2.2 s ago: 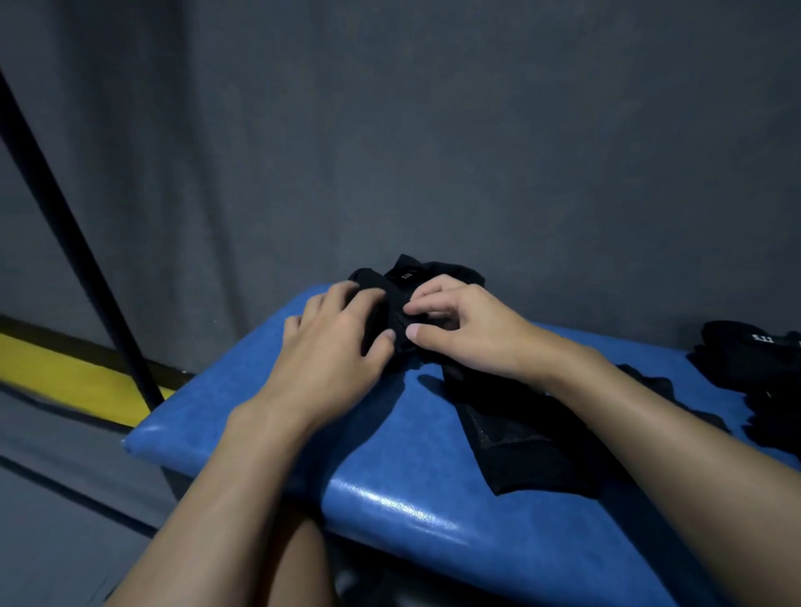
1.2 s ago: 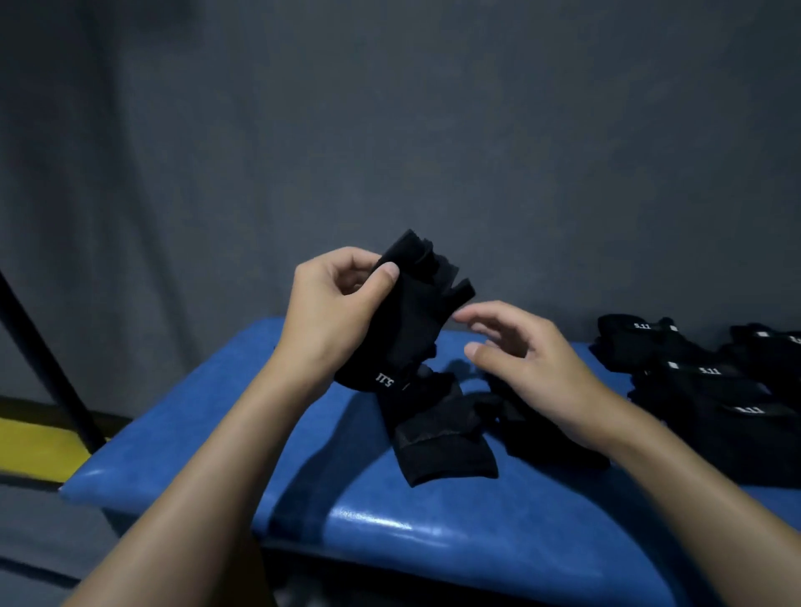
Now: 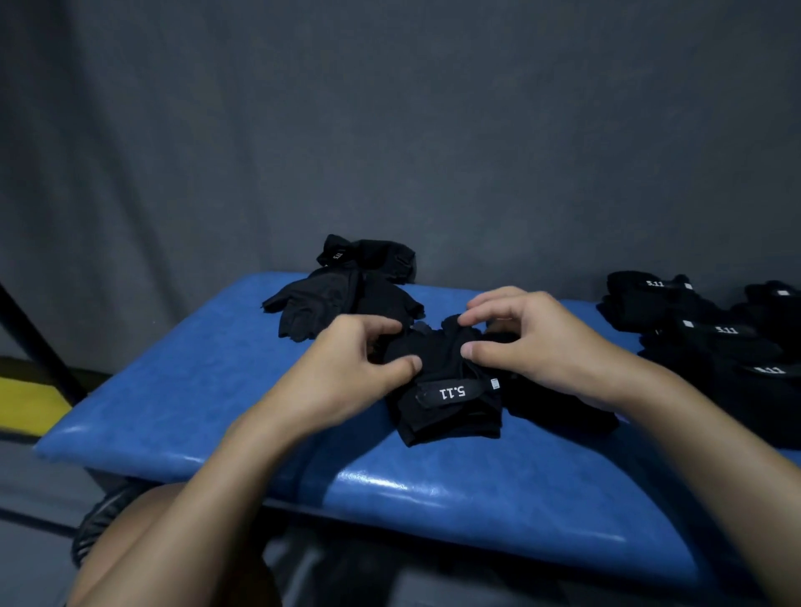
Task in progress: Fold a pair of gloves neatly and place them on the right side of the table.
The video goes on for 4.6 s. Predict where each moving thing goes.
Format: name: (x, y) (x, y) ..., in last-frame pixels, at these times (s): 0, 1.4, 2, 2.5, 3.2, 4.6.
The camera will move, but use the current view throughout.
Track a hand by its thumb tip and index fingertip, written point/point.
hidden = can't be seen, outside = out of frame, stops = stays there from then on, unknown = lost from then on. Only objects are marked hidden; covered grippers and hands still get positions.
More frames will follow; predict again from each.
black fingerless glove with 5.11 strap: (444, 369) (439, 411) (440, 416) (440, 415) (438, 410) (438, 406)
left hand: (420, 351)/(404, 314) (424, 383)/(419, 348) (423, 399)/(412, 364) (422, 397)/(425, 345) (417, 383)/(404, 329) (437, 429)/(426, 363)
right hand: (453, 353)/(451, 328) (447, 359)/(440, 330) (440, 378)/(418, 348) (455, 383)/(411, 359) (433, 365)/(410, 351) (494, 380)/(485, 366)

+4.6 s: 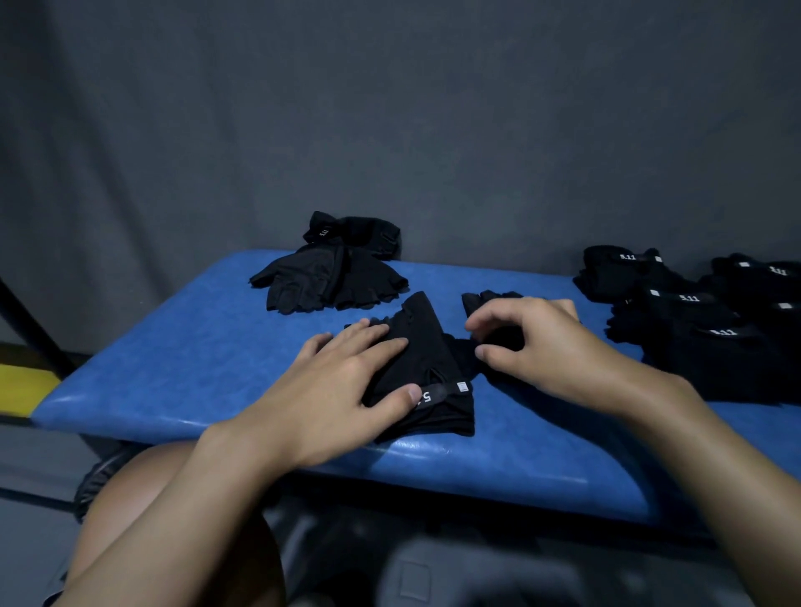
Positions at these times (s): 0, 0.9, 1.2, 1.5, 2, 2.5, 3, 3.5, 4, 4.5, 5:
black fingerless glove with 5.11 strap: (419, 369) (408, 368) (407, 368) (411, 367) (400, 362) (401, 357) (406, 363) (394, 352) (397, 346) (398, 352) (394, 353)
black fingerless glove with grey palm: hidden hidden hidden hidden hidden (412, 396) (406, 363) (394, 360) stops
left hand: (416, 387)/(409, 331) (418, 396)/(381, 321) (413, 395)/(377, 321) (404, 389)/(395, 322) (396, 414)/(422, 373) (399, 413)/(410, 362) (394, 373)/(391, 327) (376, 338)/(369, 306) (380, 356)/(386, 316) (383, 357)/(383, 329) (382, 362)/(379, 329)
right hand: (472, 345)/(463, 331) (430, 376)/(418, 325) (433, 380)/(413, 319) (425, 386)/(410, 341) (456, 445)/(420, 376) (444, 394)/(424, 376) (432, 361)/(429, 356) (422, 326)/(425, 282) (415, 322)/(424, 298) (406, 353)/(398, 321) (407, 359)/(401, 320)

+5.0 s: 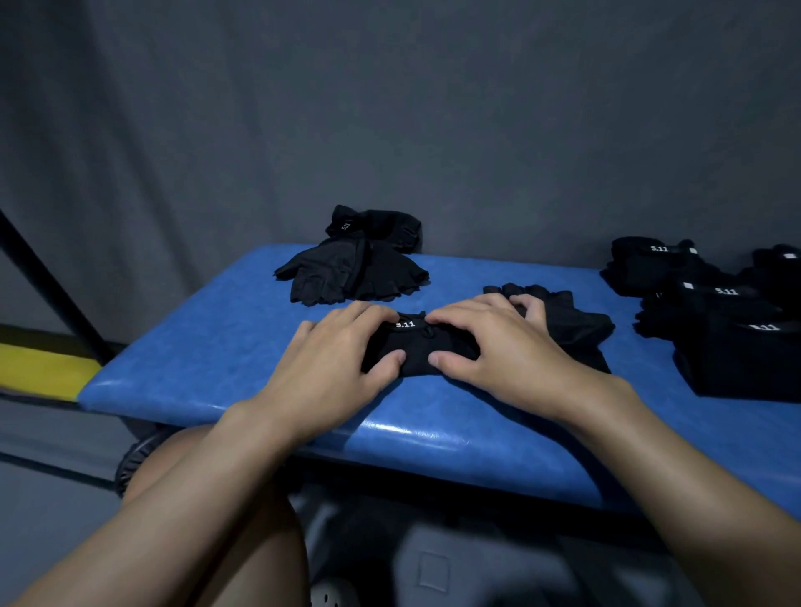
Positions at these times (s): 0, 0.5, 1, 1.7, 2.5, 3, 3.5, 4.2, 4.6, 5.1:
black fingerless glove with 5.11 strap: (414, 344) (409, 381) (516, 448) (561, 448) (527, 426) outside outside outside outside outside
black fingerless glove with grey palm: (414, 350) (406, 391) (532, 474) (604, 479) (556, 455) outside outside outside outside outside
left hand: (402, 353)/(400, 320) (397, 395)/(391, 353) (507, 463)/(491, 410) (534, 466)/(524, 412) (492, 440)/(493, 394) outside outside/(792, 396) outside/(751, 400) outside/(748, 398) outside/(750, 380)
right hand: (427, 350)/(421, 312) (420, 390)/(421, 325) (540, 485)/(516, 401) (567, 449)/(563, 371) (539, 437)/(543, 348) outside outside outside outside outside

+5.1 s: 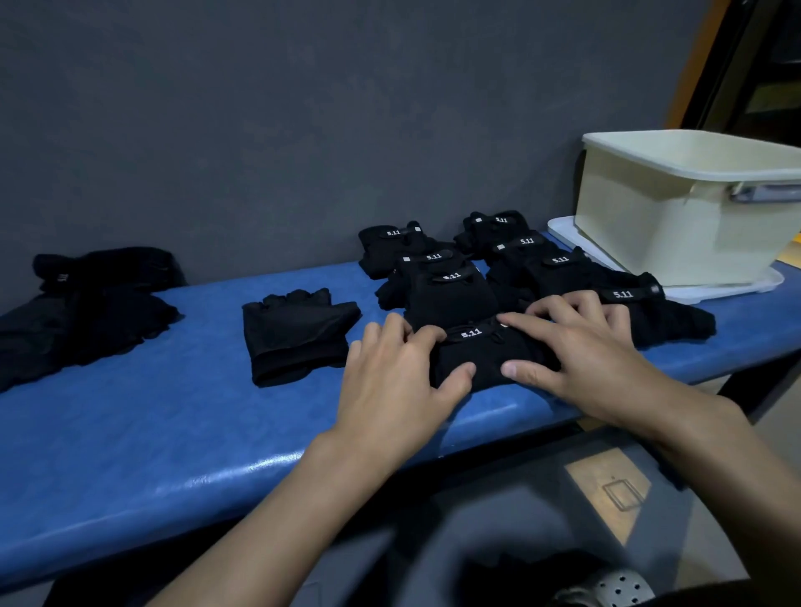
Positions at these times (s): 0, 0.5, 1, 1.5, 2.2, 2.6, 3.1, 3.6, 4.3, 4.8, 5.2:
black fingerless glove with 5.11 strap: (482, 354) (485, 352) (465, 340) stops
black fingerless glove with grey palm: (482, 360) (485, 359) (457, 361) (457, 361) hidden hidden hidden hidden hidden hidden hidden
black fingerless glove with grey palm: (30, 338) (30, 338) (30, 338) (30, 338) (30, 338) (77, 325) (81, 327) (152, 303) (235, 358) (233, 357) (226, 354)
left hand: (471, 362)/(444, 326) (468, 360)/(453, 326) (401, 344)/(396, 325) (277, 375)/(274, 354) (116, 336)/(119, 337) (42, 332)/(31, 315) outside (55, 277)/(61, 257) (163, 317)/(180, 311) (162, 307)/(180, 300) (158, 303)/(174, 311)
right hand: (502, 365)/(492, 311) (503, 368)/(498, 297) (458, 349)/(455, 290) (297, 384)/(287, 340) (203, 354)/(197, 328) (84, 334)/(80, 309) (50, 306)/(46, 295) (164, 271)/(136, 269) (213, 305)/(210, 308) (225, 293)/(212, 291) (222, 282)/(200, 289)

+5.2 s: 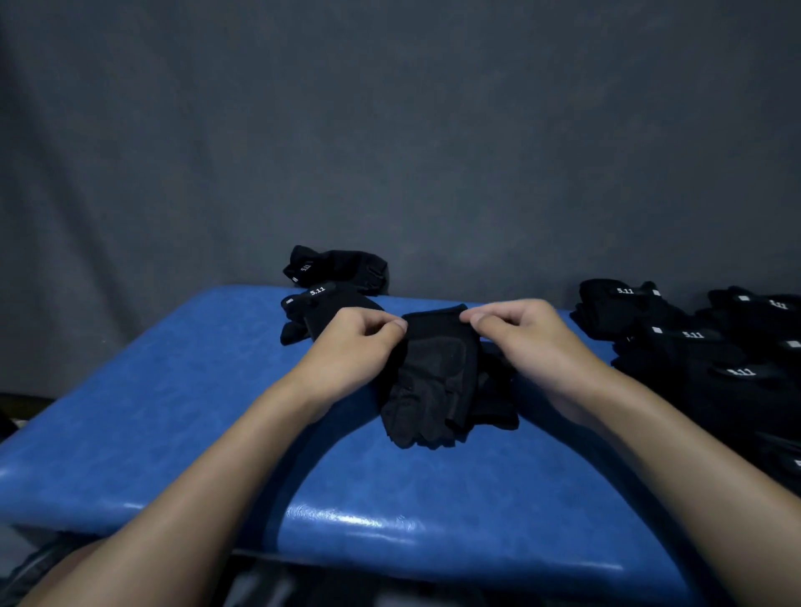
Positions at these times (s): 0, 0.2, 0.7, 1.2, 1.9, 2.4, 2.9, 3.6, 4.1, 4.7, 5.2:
black fingerless glove with grey palm: (429, 378) (432, 376) (452, 413) (450, 420) (459, 402) (461, 457) (465, 465) (471, 453) (438, 425) (421, 429) (434, 433)
black fingerless glove with 5.11 strap: (323, 308) (323, 308) (323, 308) (323, 308) (323, 308) (323, 308) (323, 308) (323, 308) (323, 308) (323, 308) (341, 319)
left hand: (404, 318)/(420, 331) (401, 309)/(418, 305) (427, 351)/(429, 343) (426, 350)/(425, 336) (425, 343)/(406, 323) (438, 373)/(427, 343) (462, 370)/(454, 360) (476, 451)/(446, 407) (438, 462)/(428, 376) (409, 485)/(413, 374) (340, 338)/(336, 306)
right hand: (469, 313)/(453, 317) (471, 307)/(467, 312) (486, 383)/(480, 348) (466, 379)/(458, 333) (502, 376)/(509, 365) (506, 415)/(502, 360) (496, 374)/(481, 350) (472, 460)/(450, 408) (466, 474)/(442, 395) (435, 484)/(419, 391) (377, 351)/(374, 322)

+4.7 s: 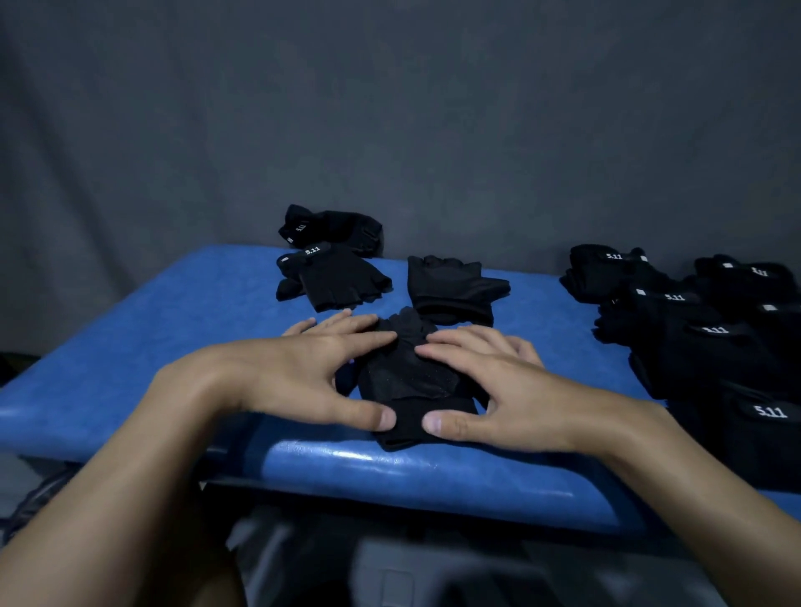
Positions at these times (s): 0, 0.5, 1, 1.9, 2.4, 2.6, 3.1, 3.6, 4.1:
black fingerless glove with 5.11 strap: (334, 278) (335, 274) (324, 286) (314, 297) (312, 296) (315, 270) (333, 225) (408, 275) (421, 353)
left hand: (397, 422)/(404, 327) (334, 294)/(330, 265) (308, 265)/(308, 282) (294, 272)/(286, 293) (302, 283)/(300, 263) (302, 253)/(305, 221) (305, 235)/(320, 194) (365, 272)/(368, 232) (391, 352)/(376, 303)
right hand: (421, 421)/(410, 342) (370, 304)/(367, 278) (349, 282)/(349, 281) (350, 291)/(353, 267) (348, 286)/(352, 270) (348, 278)/(351, 254) (367, 258)/(372, 215) (450, 264)/(444, 212) (450, 330)/(449, 274)

